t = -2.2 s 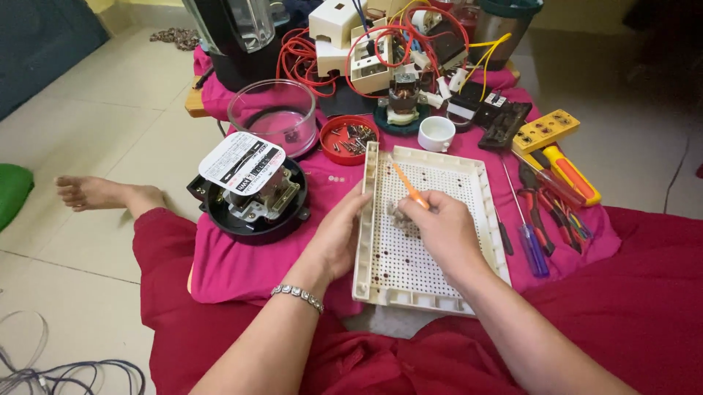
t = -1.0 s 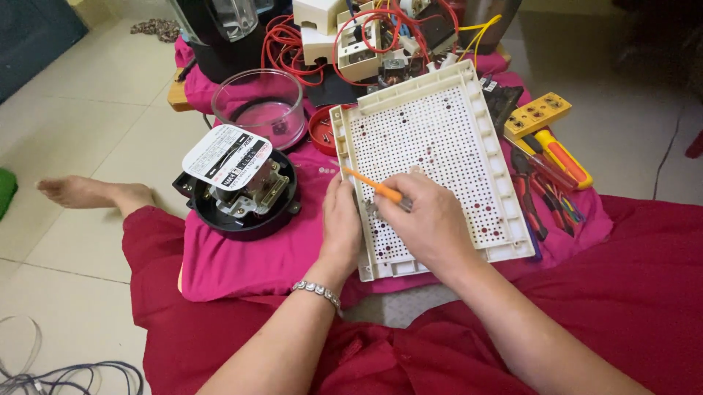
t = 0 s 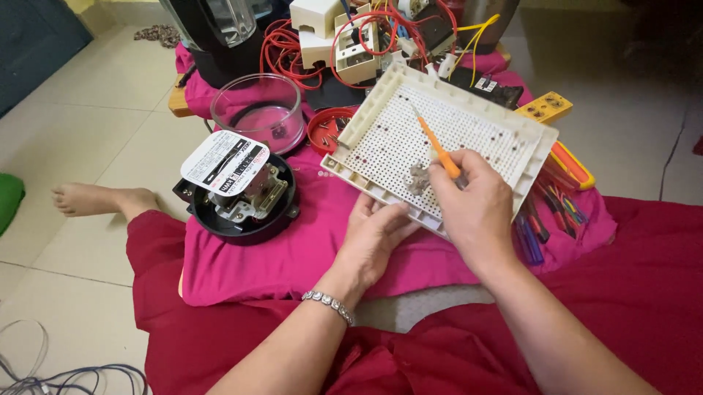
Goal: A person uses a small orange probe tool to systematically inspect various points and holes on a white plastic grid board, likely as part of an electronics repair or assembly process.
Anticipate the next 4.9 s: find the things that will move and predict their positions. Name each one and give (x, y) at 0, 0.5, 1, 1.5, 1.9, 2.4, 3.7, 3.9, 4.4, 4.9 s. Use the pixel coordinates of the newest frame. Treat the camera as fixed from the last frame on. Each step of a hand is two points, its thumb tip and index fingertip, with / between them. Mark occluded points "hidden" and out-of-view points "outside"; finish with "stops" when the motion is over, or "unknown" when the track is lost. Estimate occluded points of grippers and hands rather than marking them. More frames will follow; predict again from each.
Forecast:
white perforated plastic grid board: (437, 151) (393, 150) (400, 151) (399, 130) (394, 147) (395, 149) (394, 144) (397, 144) (393, 143) (391, 142)
small orange probe screwdriver: (444, 158) (454, 166) (455, 170) (446, 176) (462, 170) (446, 172) (469, 202) (465, 203) (447, 191) (439, 191)
gray cleaning wad: (420, 179) (433, 179) (436, 179) (435, 185) (445, 182) (425, 179) (427, 191) (432, 191) (423, 192) (415, 192)
left hand: (407, 209)/(389, 184) (355, 175)/(382, 186) (364, 179)/(391, 188) (395, 207)/(401, 202) (386, 196)/(392, 196) (393, 194)/(396, 196) (392, 200)/(405, 200) (393, 201)/(406, 198) (398, 199)/(395, 197) (398, 199)/(390, 194)
right hand: (436, 173)/(437, 166) (453, 189)/(449, 177) (449, 189)/(449, 179) (436, 198)/(444, 185) (451, 189)/(454, 182) (434, 187)/(444, 174) (482, 213)/(477, 205) (478, 213)/(471, 202) (453, 193)/(450, 190) (444, 193)/(440, 190)

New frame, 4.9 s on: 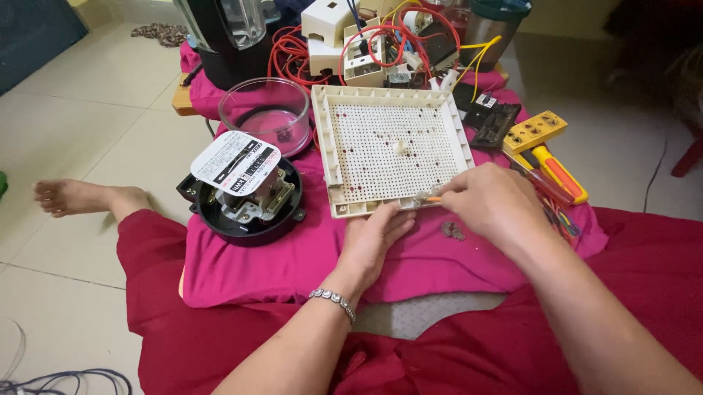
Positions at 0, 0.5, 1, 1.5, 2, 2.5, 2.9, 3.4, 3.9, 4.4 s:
small orange probe screwdriver: (440, 200) (455, 197) (441, 196) (451, 192) (473, 190) (453, 200) (450, 198) (446, 195) (437, 196) (447, 196)
gray cleaning wad: (417, 200) (431, 196) (422, 198) (427, 193) (425, 194) (430, 195) (429, 194) stops
right hand: (446, 201)/(441, 199) (459, 198)/(460, 196) (446, 194)/(446, 192) (460, 191)/(463, 187) (485, 186)/(488, 192) (465, 200)/(462, 196) (462, 195)/(460, 197) (456, 186)/(455, 188) (445, 189)/(441, 189) (455, 190)/(454, 189)

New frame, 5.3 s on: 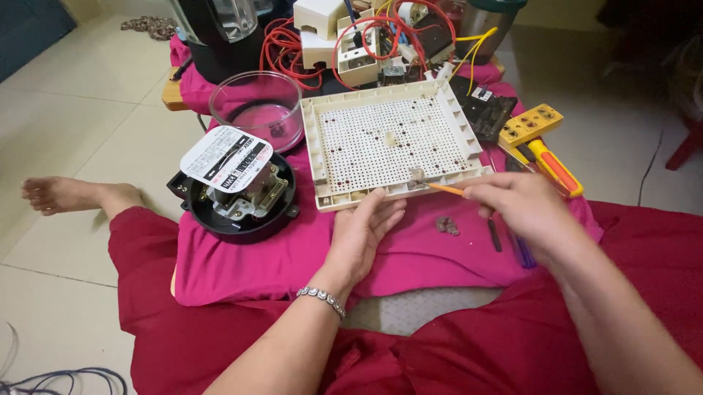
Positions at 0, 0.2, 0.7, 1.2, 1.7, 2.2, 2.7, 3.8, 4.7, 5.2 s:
small orange probe screwdriver: (457, 191) (457, 201) (454, 179) (445, 180) (464, 172) (438, 166) (445, 177) (454, 162) (439, 149) (439, 150)
gray cleaning wad: (416, 177) (419, 180) (414, 174) (419, 184) (418, 185) (422, 183) (418, 198) (412, 189) stops
left hand: (383, 191)/(387, 195) (385, 192)/(387, 193) (383, 193)/(394, 196) (397, 201)/(388, 195) (397, 198)/(387, 193) (401, 199)/(391, 192) (400, 199)/(391, 193) (402, 202)/(393, 196) (398, 196)/(396, 201) (397, 198)/(394, 202)
right hand: (470, 193)/(466, 187) (466, 206)/(462, 198) (472, 183)/(458, 178) (459, 187)/(453, 179) (471, 177)/(469, 170) (421, 178)/(430, 186) (441, 188)/(449, 192) (433, 180)/(434, 192) (422, 162)/(430, 175) (427, 166)/(428, 179)

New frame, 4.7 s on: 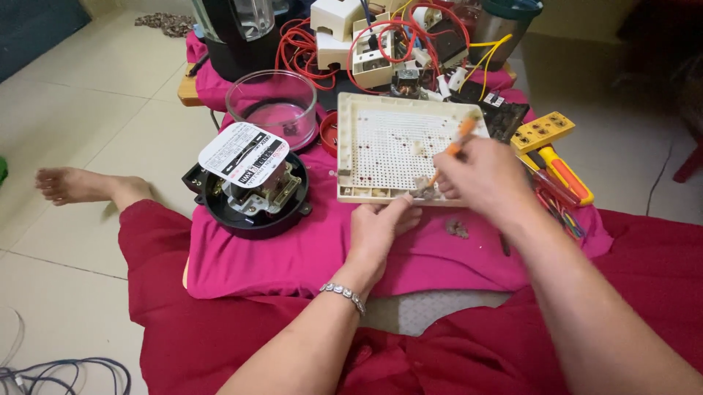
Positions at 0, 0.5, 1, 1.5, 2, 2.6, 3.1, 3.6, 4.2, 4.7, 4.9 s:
small orange probe screwdriver: (453, 150) (452, 152) (439, 155) (472, 157) (463, 180) (466, 185) (465, 157) (451, 150) (451, 161) (456, 165) (465, 149)
right hand: (436, 163)/(443, 176) (440, 167)/(440, 180) (424, 172)/(425, 179) (459, 165)/(452, 171) (442, 186)/(439, 182) (447, 191)/(441, 187) (442, 168)/(440, 172) (433, 161)/(431, 161) (439, 178)/(435, 176) (437, 181)/(433, 180) (448, 161)/(443, 159)

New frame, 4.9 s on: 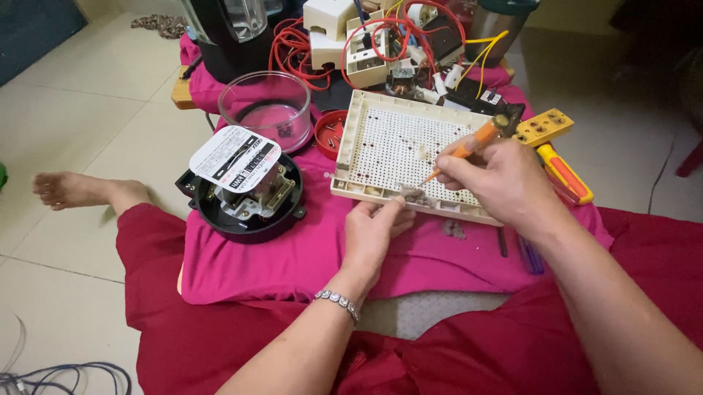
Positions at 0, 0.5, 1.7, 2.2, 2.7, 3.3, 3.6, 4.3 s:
small orange probe screwdriver: (464, 150) (465, 164) (466, 177) (466, 175) (473, 150) (451, 162) (451, 162) (448, 155)
gray cleaning wad: (414, 196) (420, 199) (416, 198) (414, 195) (410, 175) (398, 191) (406, 193) (405, 195)
left hand: (403, 200)/(399, 201) (403, 201)/(400, 201) (405, 198)/(401, 199) (404, 199)/(400, 200) (404, 199)/(400, 202) (382, 187)/(391, 196) (392, 193)/(405, 202) (392, 194)/(405, 203)
right hand: (446, 162)/(441, 161) (446, 177)/(440, 176) (450, 177)/(442, 181) (449, 176)/(445, 181) (454, 151)/(448, 153) (433, 162)/(431, 170) (433, 167)/(432, 170) (434, 163)/(431, 163)

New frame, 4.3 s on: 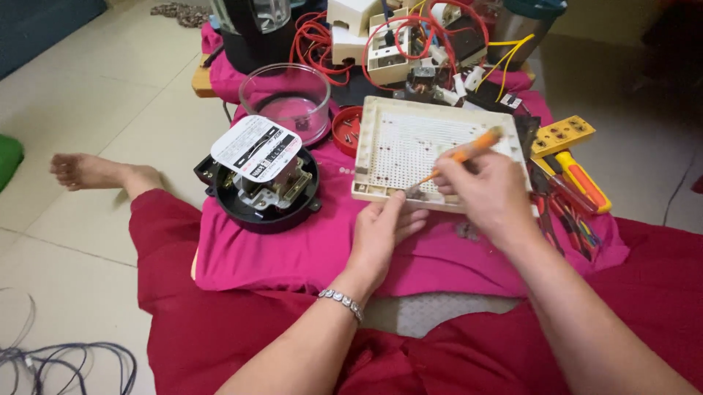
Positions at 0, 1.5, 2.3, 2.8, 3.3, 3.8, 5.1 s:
small orange probe screwdriver: (458, 156) (439, 157) (438, 156) (462, 157) (440, 162) (452, 173) (478, 165)
right hand: (445, 163)/(441, 164) (422, 170)/(419, 170) (417, 171)/(417, 175) (443, 170)/(440, 173) (418, 175)/(416, 177) (434, 179)/(429, 176) (457, 172)/(450, 169)

